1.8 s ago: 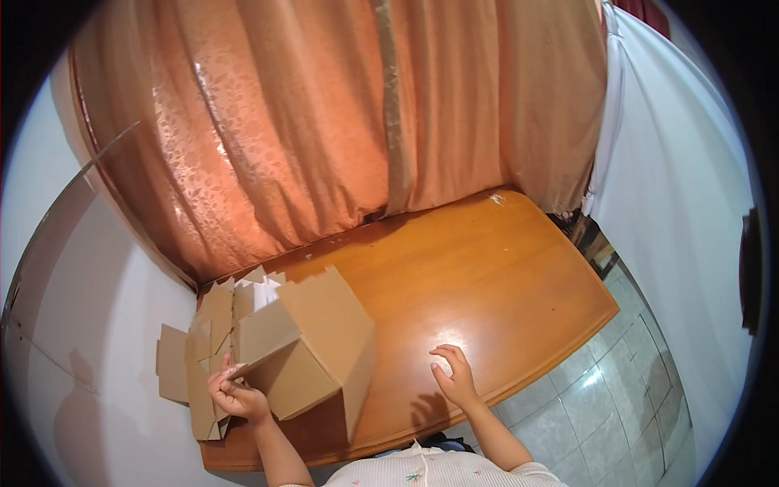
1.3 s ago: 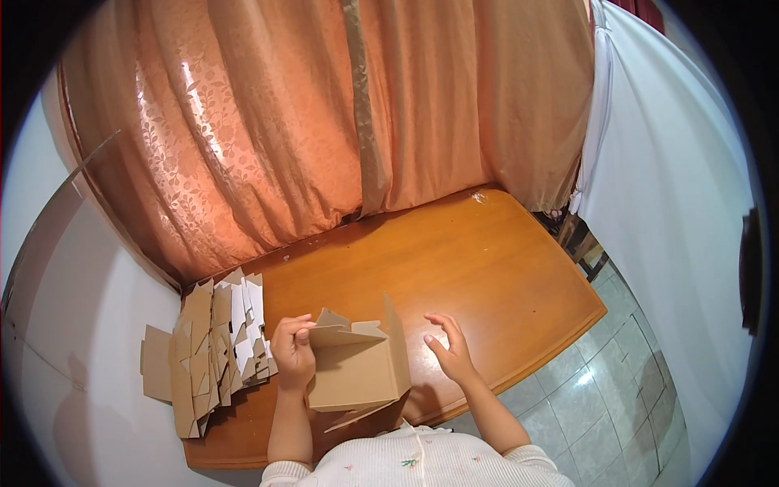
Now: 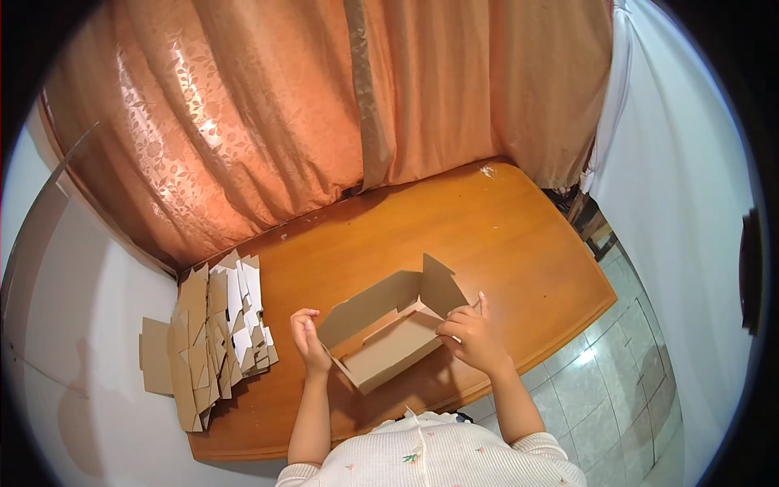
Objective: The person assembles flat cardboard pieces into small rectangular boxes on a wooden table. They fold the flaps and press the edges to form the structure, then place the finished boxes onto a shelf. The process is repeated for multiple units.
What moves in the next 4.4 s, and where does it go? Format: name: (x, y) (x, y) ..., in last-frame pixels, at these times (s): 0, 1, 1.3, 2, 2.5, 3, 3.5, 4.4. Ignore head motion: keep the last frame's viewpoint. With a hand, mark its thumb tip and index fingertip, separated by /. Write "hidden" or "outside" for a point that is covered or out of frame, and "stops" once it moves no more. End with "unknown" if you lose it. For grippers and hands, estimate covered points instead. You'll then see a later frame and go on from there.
brown cardboard box: (389, 331) (403, 357) (399, 350) (397, 353) (389, 357) (384, 356) (389, 359) (386, 352)
left hand: (306, 320)/(315, 324) (364, 358)/(358, 342) (372, 348)/(352, 323) (351, 350)/(347, 326) (341, 358)/(339, 336) (315, 364)/(297, 343) (333, 359)/(323, 339) (360, 368)/(360, 351)
right hand: (440, 338)/(442, 334) (424, 372)/(426, 347) (414, 371)/(418, 343) (433, 350)/(445, 323) (423, 350)/(425, 332) (404, 368)/(416, 352) (395, 373)/(409, 369) (400, 355)/(402, 330)

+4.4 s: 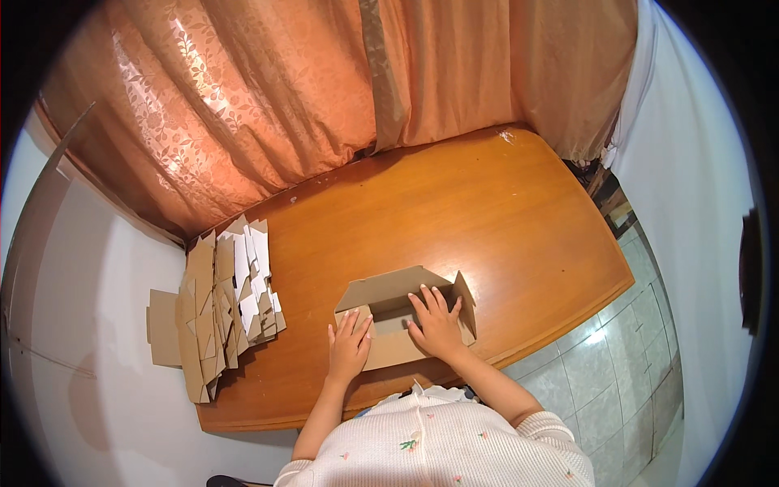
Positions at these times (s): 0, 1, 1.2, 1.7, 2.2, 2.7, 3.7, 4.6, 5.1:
left hand: (369, 336)/(370, 318) (352, 329)/(353, 314) (349, 327)/(351, 313) (395, 342)/(397, 329) (393, 334)/(389, 334) (391, 338)/(388, 334) (388, 338)/(387, 334) (359, 321)/(345, 300) (364, 326)/(356, 310)
right hand: (411, 323)/(414, 297) (410, 333)/(409, 323) (413, 338)/(411, 330) (465, 306)/(471, 286) (436, 322)/(430, 308) (434, 317)/(445, 286) (432, 314)/(454, 275) (442, 304)/(451, 283) (443, 308)/(454, 283)

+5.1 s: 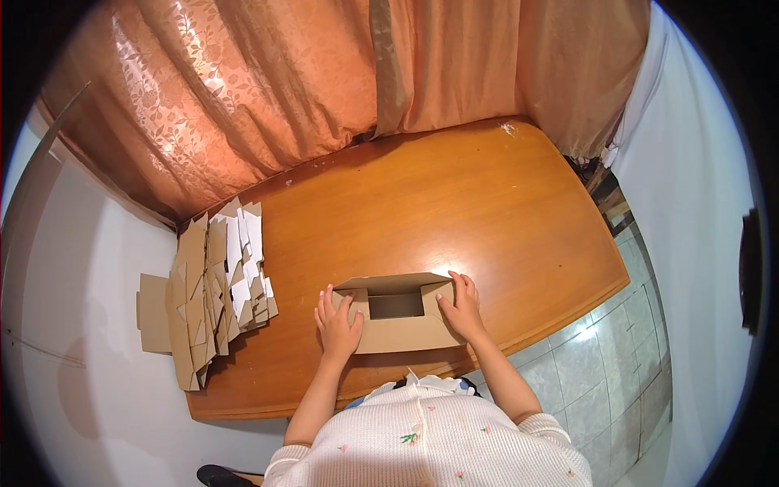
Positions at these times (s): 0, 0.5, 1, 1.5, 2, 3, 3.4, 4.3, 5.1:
left hand: (358, 314)/(351, 297) (351, 304)/(345, 289) (371, 312)/(339, 282) (370, 311)/(341, 283) (362, 316)/(342, 284) (351, 304)/(342, 284) (352, 293)/(334, 271) (358, 370)/(333, 347) (358, 362)/(349, 341)
right hand: (440, 298)/(451, 273) (439, 298)/(445, 284) (426, 318)/(444, 277) (426, 317)/(443, 278) (428, 312)/(443, 277) (447, 291)/(458, 273) (463, 272)/(465, 267) (480, 335)/(479, 322) (466, 351)/(469, 331)

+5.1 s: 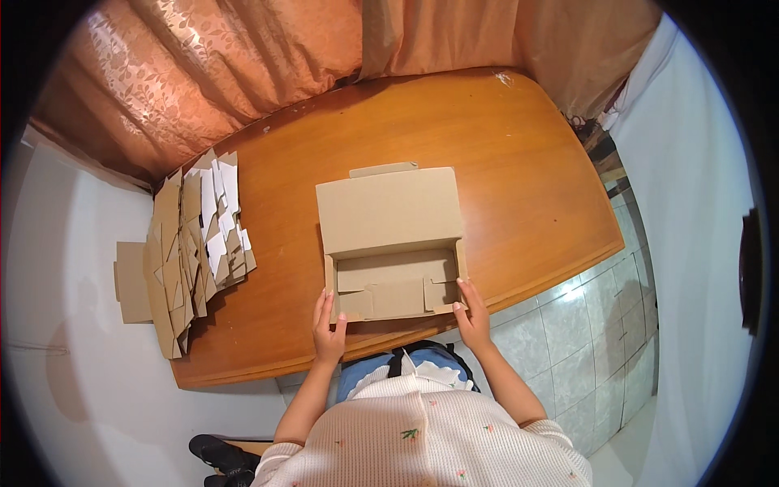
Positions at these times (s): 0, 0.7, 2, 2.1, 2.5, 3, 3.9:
brown cardboard box: (393, 253) (396, 250) (392, 252) (392, 252) (391, 253) (389, 253) (343, 264)
left hand: (342, 315)/(332, 292) (339, 315)/(340, 289) (322, 306)/(326, 287) (322, 306)/(326, 286) (320, 306)/(324, 287) (319, 307)/(322, 288) (344, 322)/(348, 298)
right hand: (457, 304)/(460, 283) (424, 303)/(416, 283) (357, 319)/(346, 290) (356, 314)/(344, 288) (354, 306)/(341, 288) (351, 306)/(335, 288) (412, 266)/(412, 240)

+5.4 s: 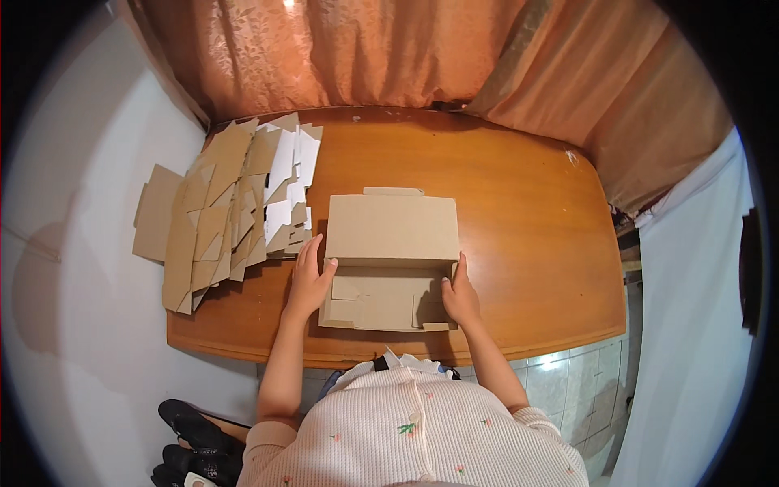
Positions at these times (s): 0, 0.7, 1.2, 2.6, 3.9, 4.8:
brown cardboard box: (391, 263) (390, 282) (387, 290) (389, 292) (386, 296) (385, 276)
left hand: (334, 261)/(320, 236) (320, 261)/(306, 234) (349, 327)/(313, 274) (356, 326)/(321, 295) (357, 342)/(355, 329) (356, 304)/(352, 297)
right hand: (449, 281)/(461, 254) (450, 265)/(464, 245) (427, 322)/(462, 284) (426, 327)/(455, 301) (417, 345)/(414, 327) (425, 283)/(437, 259)

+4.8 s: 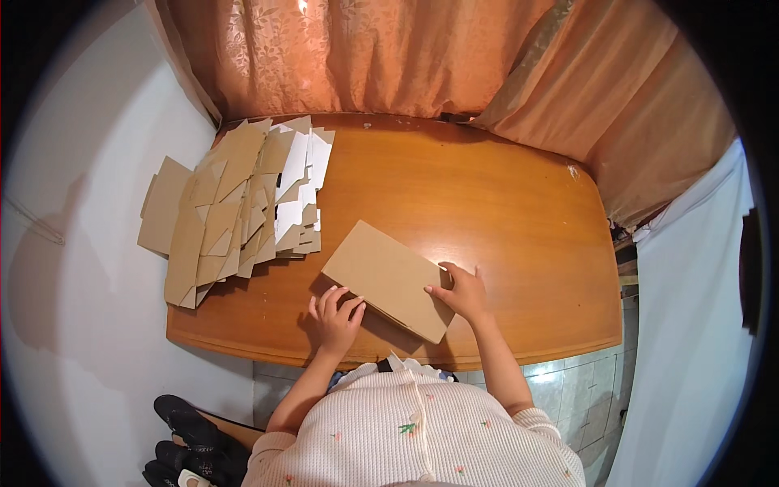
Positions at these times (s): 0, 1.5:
brown cardboard box: (392, 280) (304, 424)
left hand: (361, 306)/(358, 299) (343, 471)/(299, 462)
right hand: (431, 289)/(442, 266) (395, 461)/(364, 398)

